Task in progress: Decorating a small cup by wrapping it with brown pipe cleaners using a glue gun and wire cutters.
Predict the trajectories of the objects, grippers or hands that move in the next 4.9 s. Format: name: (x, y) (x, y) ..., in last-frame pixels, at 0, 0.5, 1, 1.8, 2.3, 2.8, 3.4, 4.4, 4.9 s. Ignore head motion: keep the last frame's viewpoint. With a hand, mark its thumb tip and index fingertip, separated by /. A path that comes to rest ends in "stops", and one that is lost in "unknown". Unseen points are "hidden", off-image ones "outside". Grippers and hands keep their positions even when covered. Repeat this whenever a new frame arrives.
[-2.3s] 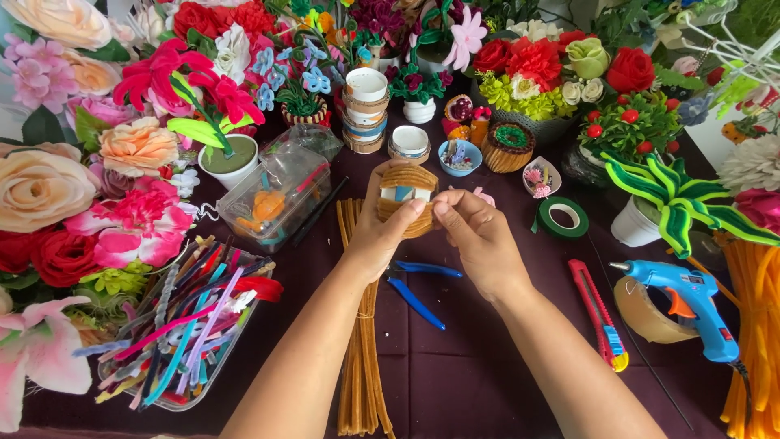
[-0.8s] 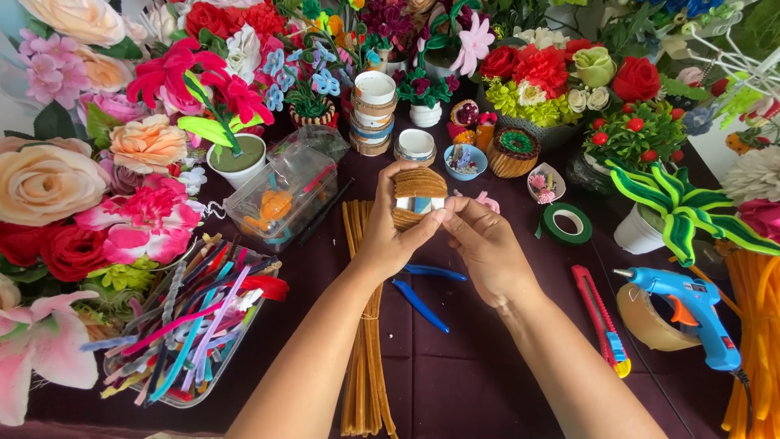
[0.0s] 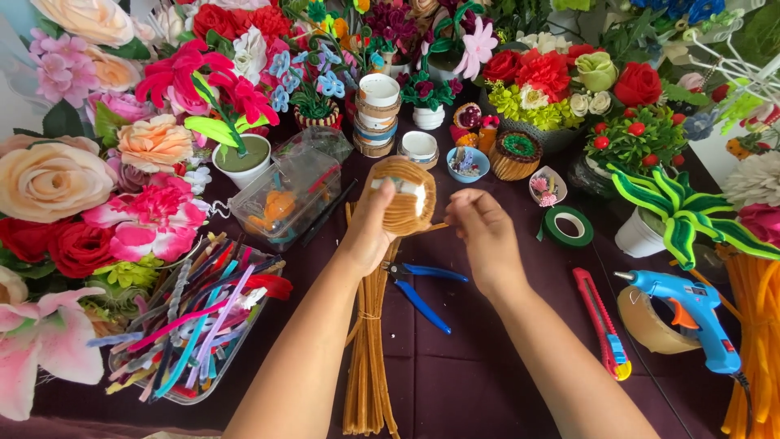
small cup wrapped in brown pipe cleaners: (402, 196) (394, 210) (410, 197) (408, 199) (412, 204) (428, 233) (432, 237) (418, 202) (412, 204)
short brown pipe cleaner: (435, 227) (444, 202) (455, 175) hidden hidden (462, 289) (452, 294) hidden hidden
left hand: (389, 177)/(413, 166) (350, 167)/(429, 183) (438, 207)/(411, 167) (429, 195)/(413, 166) (432, 206)/(421, 174) (456, 252)/(451, 203) (459, 271)/(452, 210) (409, 187)/(421, 166) (420, 195)/(421, 178)
right hand: (461, 201)/(452, 202) (411, 239)/(416, 232) (475, 194)/(474, 190) (443, 213)/(427, 208) (443, 226)/(434, 223) (447, 232)/(438, 227) (448, 254)/(444, 246) (442, 220)/(436, 214) (448, 215)/(441, 208)

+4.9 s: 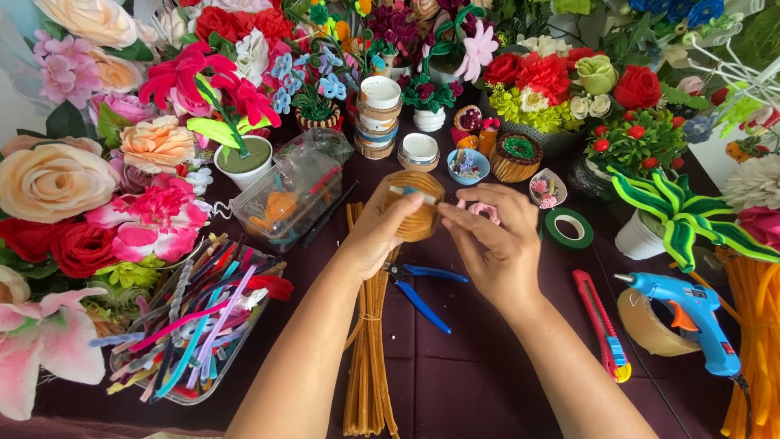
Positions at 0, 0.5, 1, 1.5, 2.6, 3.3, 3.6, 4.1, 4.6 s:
small cup wrapped in brown pipe cleaners: (413, 205) (384, 185) (386, 189) (394, 192) (355, 177) (420, 203) stops
blue-handled wire cutters: (417, 285) (410, 276) (434, 227) (435, 223) (414, 278) (426, 286) stops
short brown pipe cleaner: hidden (434, 166) (440, 171) (450, 180) (413, 221) hidden hidden hidden hidden
left hand: (421, 196)/(422, 179) (375, 164)/(382, 163) (394, 172)/(378, 160) (407, 185)/(391, 164) (348, 161)/(337, 152) (436, 206)/(423, 173) (443, 207)/(424, 168) (446, 213)/(418, 165) (444, 217)/(425, 168)
right hand: (450, 216)/(443, 209) (415, 308)/(427, 261) (428, 241)/(420, 232) (429, 230)/(420, 243) (409, 301)/(430, 267) (453, 209)/(445, 213) (450, 208)/(450, 211) (443, 213)/(446, 210) (439, 212)/(437, 216)

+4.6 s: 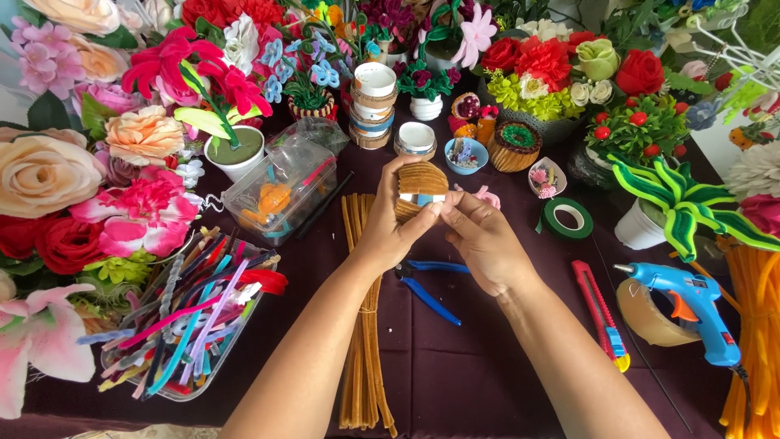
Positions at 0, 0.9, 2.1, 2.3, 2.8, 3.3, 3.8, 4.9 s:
small cup wrapped in brown pipe cleaners: (420, 193) (392, 185) (418, 201) (415, 200) (411, 210) (413, 208) (414, 209) (416, 238)
left hand: (440, 209)/(420, 159) (405, 180)/(394, 147) (435, 199)/(427, 154) (427, 195)/(424, 161) (423, 200)/(430, 181) (421, 196)/(426, 176) (422, 196)/(424, 176) (433, 203)/(435, 223)
right hand: (435, 203)/(434, 208) (433, 218)/(433, 218) (440, 209)/(441, 209) (438, 211)/(436, 210) (442, 220)/(430, 215) (437, 219)/(442, 230) (442, 222)/(446, 236) (437, 228)/(435, 228)

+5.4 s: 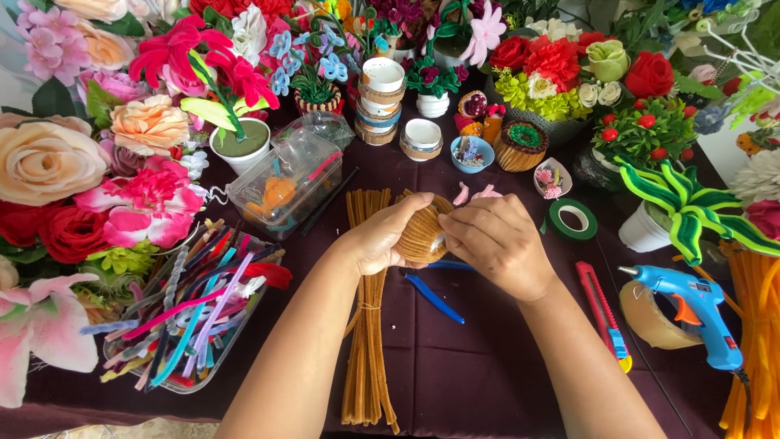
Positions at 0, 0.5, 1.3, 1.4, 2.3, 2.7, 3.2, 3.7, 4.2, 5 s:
small cup wrapped in brown pipe cleaners: (424, 232) (423, 212) (427, 213) (427, 213) (436, 243) (433, 253) (431, 250) (432, 245) (422, 234) (424, 237)
left hand: (438, 195)/(438, 219) (433, 203)/(441, 185) (445, 222)/(440, 180) (446, 221)/(441, 179) (459, 261)/(457, 219) (456, 261)/(455, 238) (455, 260)/(450, 238) (457, 270)/(450, 235) (442, 261)/(439, 214) (433, 264)/(437, 220)
right hand: (445, 222)/(443, 226) (438, 228)/(443, 216) (443, 227)/(447, 224) (444, 228)/(448, 226) (441, 237)/(439, 231) (437, 236)/(435, 229) (441, 246)/(436, 232) (443, 250)/(441, 241) (430, 247)/(428, 235) (430, 247)/(434, 245)

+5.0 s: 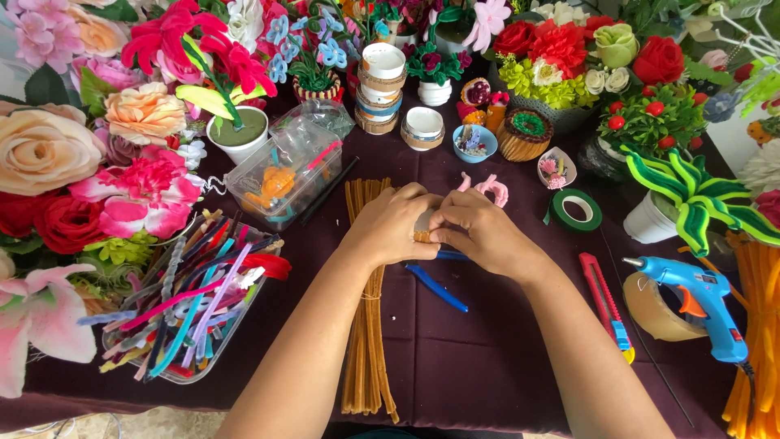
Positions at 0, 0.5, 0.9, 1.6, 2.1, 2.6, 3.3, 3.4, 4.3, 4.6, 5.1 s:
small cup wrapped in brown pipe cleaners: (425, 227) (415, 191) (416, 189) (387, 182) (386, 183) (387, 185) (425, 182) (425, 182) (412, 176) stops
long brown pipe cleaner: hidden hidden hidden (380, 354) (381, 377) (601, 305) (461, 193) (459, 195) hidden hidden hidden
left hand: (435, 255)/(438, 210) (412, 176)/(428, 154) (404, 169)/(427, 146) (387, 156)/(388, 160) (386, 165)/(395, 167) (390, 165)/(396, 164) (420, 198)/(423, 145) (415, 186)/(425, 145) (441, 196)/(416, 130) (440, 192)/(419, 129) (428, 178)/(415, 128)
right hand: (432, 237)/(436, 235) (430, 211)/(436, 197) (436, 209)/(439, 196) (381, 346)/(376, 345) (383, 366)/(382, 369) (672, 271)/(686, 280) (472, 194)/(462, 185) (469, 195)/(460, 185) (467, 199)/(443, 188) (467, 198)/(441, 189) (454, 199)/(440, 192)

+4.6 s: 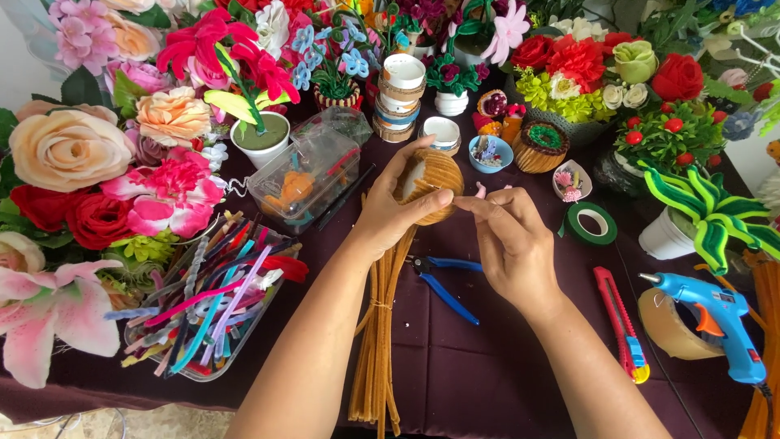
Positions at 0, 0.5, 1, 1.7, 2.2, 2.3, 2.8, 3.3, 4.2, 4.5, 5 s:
small cup wrapped in brown pipe cleaners: (429, 185) (431, 185) (435, 192) (439, 205) (440, 211) (440, 209) (432, 197) (426, 187) (404, 177) stops
blue-handled wire cutters: (441, 277) (441, 277) (441, 277) (441, 277) (441, 277) (441, 277) (441, 277) (441, 277) (441, 277) (436, 273) (451, 225)
long brown pipe cleaner: hidden hidden hidden (508, 254) (511, 258) (512, 258) (548, 276) (530, 240) (504, 189) (499, 191) (503, 169)
left hand: (458, 201)/(438, 139) (447, 187)/(435, 137) (437, 182)/(447, 149) (458, 217)/(463, 173) (467, 224)/(466, 180) (466, 223)/(465, 178) (453, 204)/(449, 165) (440, 184)/(438, 151) (409, 167)/(406, 153) (407, 161)/(399, 152) (414, 168)/(397, 148)
right hand: (484, 208)/(459, 198) (471, 208)/(458, 201) (466, 210)/(461, 210) (449, 207)/(425, 197) (450, 211)/(440, 210) (454, 210)/(441, 200) (452, 196)/(433, 175) (460, 208)/(457, 204) (439, 268)/(448, 249) (450, 304)/(454, 258) (445, 231)/(431, 225)

